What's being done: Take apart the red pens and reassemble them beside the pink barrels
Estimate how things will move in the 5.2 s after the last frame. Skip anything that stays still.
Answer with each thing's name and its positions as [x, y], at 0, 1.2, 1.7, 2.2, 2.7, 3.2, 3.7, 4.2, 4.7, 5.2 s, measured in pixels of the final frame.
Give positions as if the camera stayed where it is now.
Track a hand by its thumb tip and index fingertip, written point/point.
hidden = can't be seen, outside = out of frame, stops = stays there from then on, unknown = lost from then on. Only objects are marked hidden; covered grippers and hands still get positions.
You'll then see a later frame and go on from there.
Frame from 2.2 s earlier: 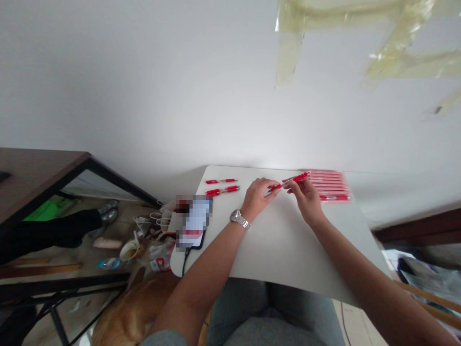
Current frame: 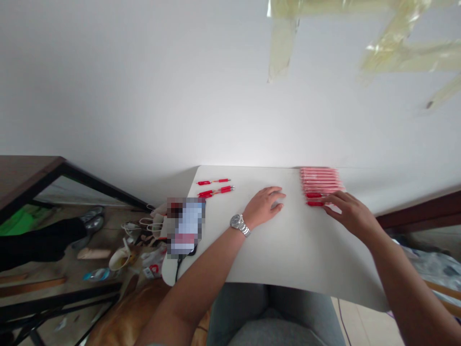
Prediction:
red retractable pen: [217, 190] [217, 190] [216, 191] [222, 182] [266, 188] [280, 191] [276, 192] stops
left hand: [282, 205]/[287, 198] [224, 181]/[227, 181] [215, 191]/[217, 191] [222, 183]/[222, 183] [267, 190]/[263, 189] [277, 187]/[270, 186] [265, 180]/[268, 180] [261, 179]/[266, 178] stops
right hand: [325, 207]/[321, 204] [287, 198]/[285, 197] [271, 195]/[270, 195] [272, 196]/[269, 195] [278, 189]/[271, 188] [281, 186]/[280, 189] [276, 194]/[275, 196] [279, 192]/[271, 197] [276, 194]/[275, 192] [275, 195]/[274, 191]

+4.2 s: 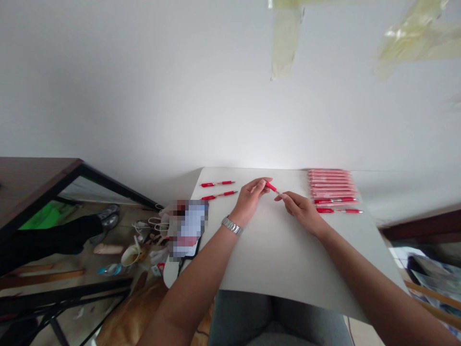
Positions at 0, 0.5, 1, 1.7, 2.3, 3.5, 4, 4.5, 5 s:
silver pen tip cone: hidden hidden hidden hidden [269, 186] [259, 188] stops
small pen spring: hidden hidden hidden hidden hidden hidden [270, 185] [264, 180] [256, 182]
left hand: [265, 182]/[271, 181] [265, 182]/[270, 180] [266, 182]/[269, 181] [270, 186]/[271, 183] [270, 187]/[269, 186] [261, 189]/[264, 188] [268, 186]/[271, 182] [263, 180]/[264, 179] [258, 187]/[260, 181]
right hand: [284, 196]/[276, 201] [281, 198]/[281, 195] stops

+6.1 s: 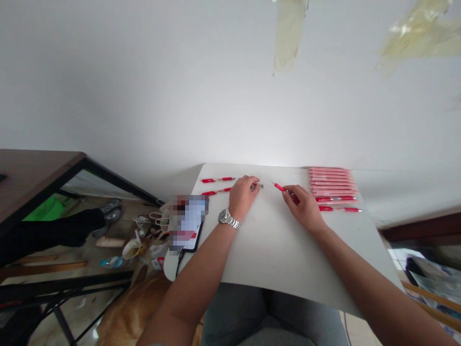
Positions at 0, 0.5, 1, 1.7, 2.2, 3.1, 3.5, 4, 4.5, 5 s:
red rubber pen grip: hidden hidden [273, 185] [256, 175] [253, 179] stops
left hand: [258, 186]/[261, 182] [270, 184]/[272, 182] [273, 186]/[273, 183] [254, 173]/[254, 173] [252, 182]/[256, 174] [254, 183]/[256, 174] [270, 184]/[271, 180] [276, 188]/[277, 188] stops
right hand: [284, 193]/[282, 191] [285, 194]/[280, 191] [283, 195]/[277, 192] [284, 194]/[281, 192] [286, 193]/[281, 191] [284, 194]/[281, 193] [286, 193]/[281, 192] [284, 195]/[277, 195] [283, 196]/[278, 200] [282, 195]/[277, 199]

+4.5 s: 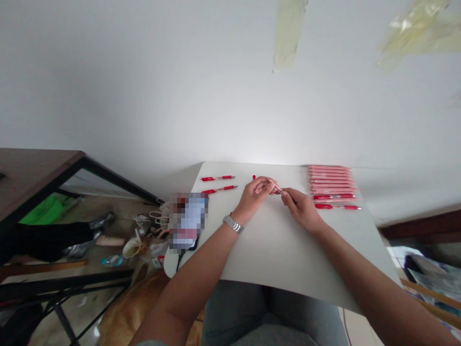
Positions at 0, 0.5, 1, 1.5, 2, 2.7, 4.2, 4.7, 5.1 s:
clear pen barrel section: hidden hidden hidden hidden hidden [274, 186] [248, 166] [245, 174] [247, 177]
left hand: [275, 185]/[276, 185] [275, 185]/[279, 184] [275, 185]/[278, 185] [274, 183]/[276, 182] [275, 185]/[276, 184] [275, 185]/[274, 184] [247, 168]/[246, 163] [245, 177]/[249, 170] [247, 180]/[251, 179]
right hand: [283, 194]/[277, 198] [282, 193]/[277, 197] [281, 195]/[278, 196] [284, 192]/[278, 189] [282, 193]/[281, 192] [281, 194]/[282, 191] [284, 193]/[285, 191] stops

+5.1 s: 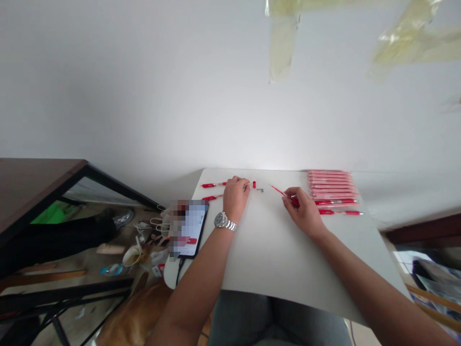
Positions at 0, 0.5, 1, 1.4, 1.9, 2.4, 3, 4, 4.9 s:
red ink refill: [278, 190] [280, 191] [279, 190] [280, 188] [278, 193] [240, 172] [245, 181] hidden [251, 185]
left hand: [248, 186]/[252, 184] [249, 186]/[252, 184] [250, 185]/[252, 182] [259, 183]/[262, 179] [276, 193]/[278, 191] [244, 175]/[245, 169] [246, 184]/[249, 177] [265, 187]/[267, 184] [273, 194]/[273, 191]
right hand: [284, 199]/[286, 197] [285, 198]/[286, 196] [285, 198]/[287, 196] [285, 197]/[286, 195] [283, 200]/[282, 197] [284, 199]/[283, 196] [284, 199]/[283, 197] [283, 200]/[281, 193] [290, 194]/[291, 188]

